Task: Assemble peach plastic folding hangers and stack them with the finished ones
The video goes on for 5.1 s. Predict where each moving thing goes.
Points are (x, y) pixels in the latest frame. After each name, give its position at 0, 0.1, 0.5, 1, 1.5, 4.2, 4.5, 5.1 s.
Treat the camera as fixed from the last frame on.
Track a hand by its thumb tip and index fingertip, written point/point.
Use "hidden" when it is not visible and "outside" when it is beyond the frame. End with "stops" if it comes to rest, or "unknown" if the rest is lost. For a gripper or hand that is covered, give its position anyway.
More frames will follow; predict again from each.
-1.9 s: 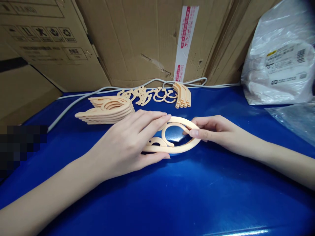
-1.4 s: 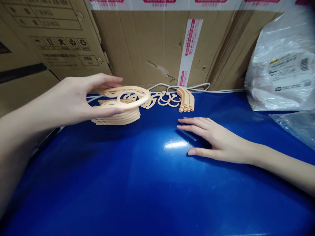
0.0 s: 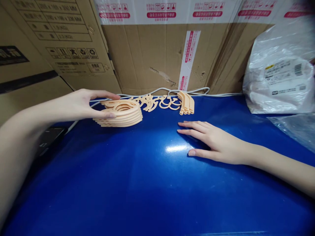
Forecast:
left hand: (119, 112)/(117, 98) (120, 112)/(118, 98) (119, 113)/(117, 98) (118, 112)/(118, 97) (99, 98)/(93, 98) (104, 127)/(100, 118) (93, 95)/(90, 97) (106, 105)/(105, 105)

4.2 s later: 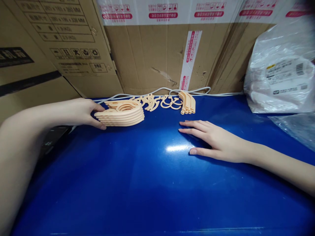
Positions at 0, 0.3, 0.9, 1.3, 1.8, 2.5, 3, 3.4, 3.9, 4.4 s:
left hand: (108, 126)/(104, 117) (97, 95)/(94, 97) (110, 104)/(108, 105) (110, 105)/(108, 105) (115, 104)/(109, 106) unknown

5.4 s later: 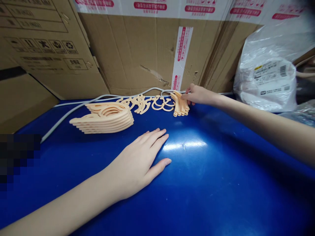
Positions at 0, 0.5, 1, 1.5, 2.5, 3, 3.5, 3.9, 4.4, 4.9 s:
curved peach hanger arm: hidden hidden (186, 125) (185, 130) (186, 155) (185, 157) (181, 149) (169, 138) (167, 135) (168, 132)
curved peach hanger arm: (186, 102) (193, 101) (182, 107) (192, 114) (186, 118) (172, 126) (184, 142) (170, 134) (168, 130) (169, 128)
left hand: (171, 159)/(169, 136) (171, 161)/(169, 138) (168, 156)/(163, 122) (179, 177)/(186, 151) (179, 182)/(184, 170) (175, 181)/(183, 158) (170, 162)/(175, 140) (158, 142)/(160, 138) (158, 137)/(162, 133) (157, 135)/(162, 128)
right hand: (179, 98)/(184, 96) (186, 100)/(186, 95) (190, 110)/(190, 106) (194, 118)/(188, 112) (178, 125)/(187, 128) (172, 130)/(171, 129) (179, 152)/(176, 133) (181, 141)/(173, 129) (181, 138)/(179, 135) (184, 136)/(180, 131)

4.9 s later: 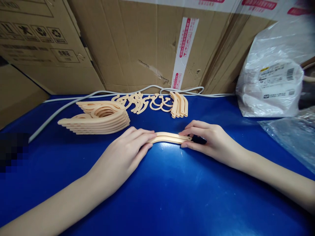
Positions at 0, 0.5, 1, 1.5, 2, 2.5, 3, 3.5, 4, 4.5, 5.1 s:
curved peach hanger arm: (166, 139) (166, 140) (166, 138) (166, 141) (167, 142) (166, 139) (165, 140) (163, 151) (167, 162) stops
curved peach hanger arm: (167, 134) (166, 135) (166, 134) (166, 136) (166, 136) (165, 135) (164, 135) (162, 145) (165, 156) stops
peach hanger hook: hidden hidden (155, 102) (155, 102) (153, 104) (151, 100) (173, 123) (180, 133) (178, 135) (177, 139) (179, 142)
left hand: (154, 143)/(159, 135) (151, 144)/(157, 139) (151, 141)/(155, 135) (146, 146)/(155, 138) (149, 147)/(156, 138) (150, 142)/(153, 141) (152, 143)/(152, 137) (148, 153)/(147, 150) (148, 164)/(150, 159) (149, 166)/(149, 162) (147, 145)/(143, 145)
right hand: (182, 144)/(178, 137) (184, 149)/(178, 138) (185, 147)/(178, 136) (181, 147)/(173, 126) (157, 109)/(156, 107) (155, 106)/(157, 109) (180, 134)/(179, 138) (186, 143)/(185, 145) (185, 145)/(183, 145) (183, 140)/(180, 141) (146, 102)/(135, 100)

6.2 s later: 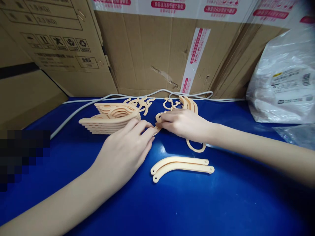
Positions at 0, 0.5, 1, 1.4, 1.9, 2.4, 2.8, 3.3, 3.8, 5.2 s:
curved peach hanger arm: (182, 167) (182, 167) (182, 167) (182, 167) (182, 167) (182, 167) (182, 167) (182, 167) (182, 167) (193, 161)
peach hanger hook: (191, 145) (191, 145) (191, 145) (191, 145) (191, 145) (191, 145) (191, 145) (191, 145) (191, 142) (205, 122)
peach hanger centre connector: (158, 123) (164, 127) (165, 130) (170, 133) (176, 135) (176, 134) (176, 134) (175, 133) (178, 135) (178, 135)
left hand: (151, 136)/(155, 134) (152, 139)/(159, 137) (154, 142)/(159, 142) (158, 144)/(159, 142) (166, 149)/(165, 143) (166, 149)/(164, 141) (166, 148)/(164, 140) (165, 148)/(164, 139) (170, 154)/(167, 150) (176, 152)/(173, 154)
right hand: (163, 125)/(160, 126) (172, 121)/(166, 117) (173, 125)/(169, 125) (182, 132)/(177, 131) (187, 134)/(184, 135) (187, 135)/(185, 137) (190, 135)/(184, 136) (190, 134)/(184, 136) (195, 126)/(189, 127) (194, 137)/(197, 138)

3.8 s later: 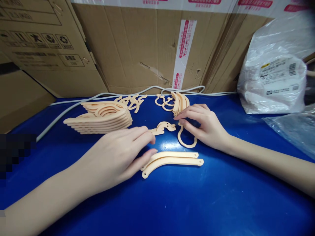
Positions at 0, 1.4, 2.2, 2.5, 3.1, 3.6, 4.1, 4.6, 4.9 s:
curved peach hanger arm: (172, 161) (181, 155) (133, 158) (121, 154) (129, 147) (138, 144) (142, 146) (147, 140) (151, 140)
peach hanger hook: (181, 136) (192, 116) (185, 124) (185, 123) (183, 125) stops
left hand: (154, 149)/(152, 146) (159, 146)/(157, 149) (149, 119)/(155, 127) (145, 117)/(149, 113) (147, 142)/(129, 158) (152, 143)/(141, 151) (148, 149)/(149, 146) (149, 146)/(144, 150) (153, 147)/(155, 142)
right hand: (181, 120)/(176, 122) (177, 131)/(182, 132) (172, 139)/(176, 138) (172, 135)/(175, 136) (173, 137)/(174, 139) (173, 136)/(172, 140) (173, 133)/(172, 140) (175, 134)/(175, 140) (176, 134)/(178, 141)

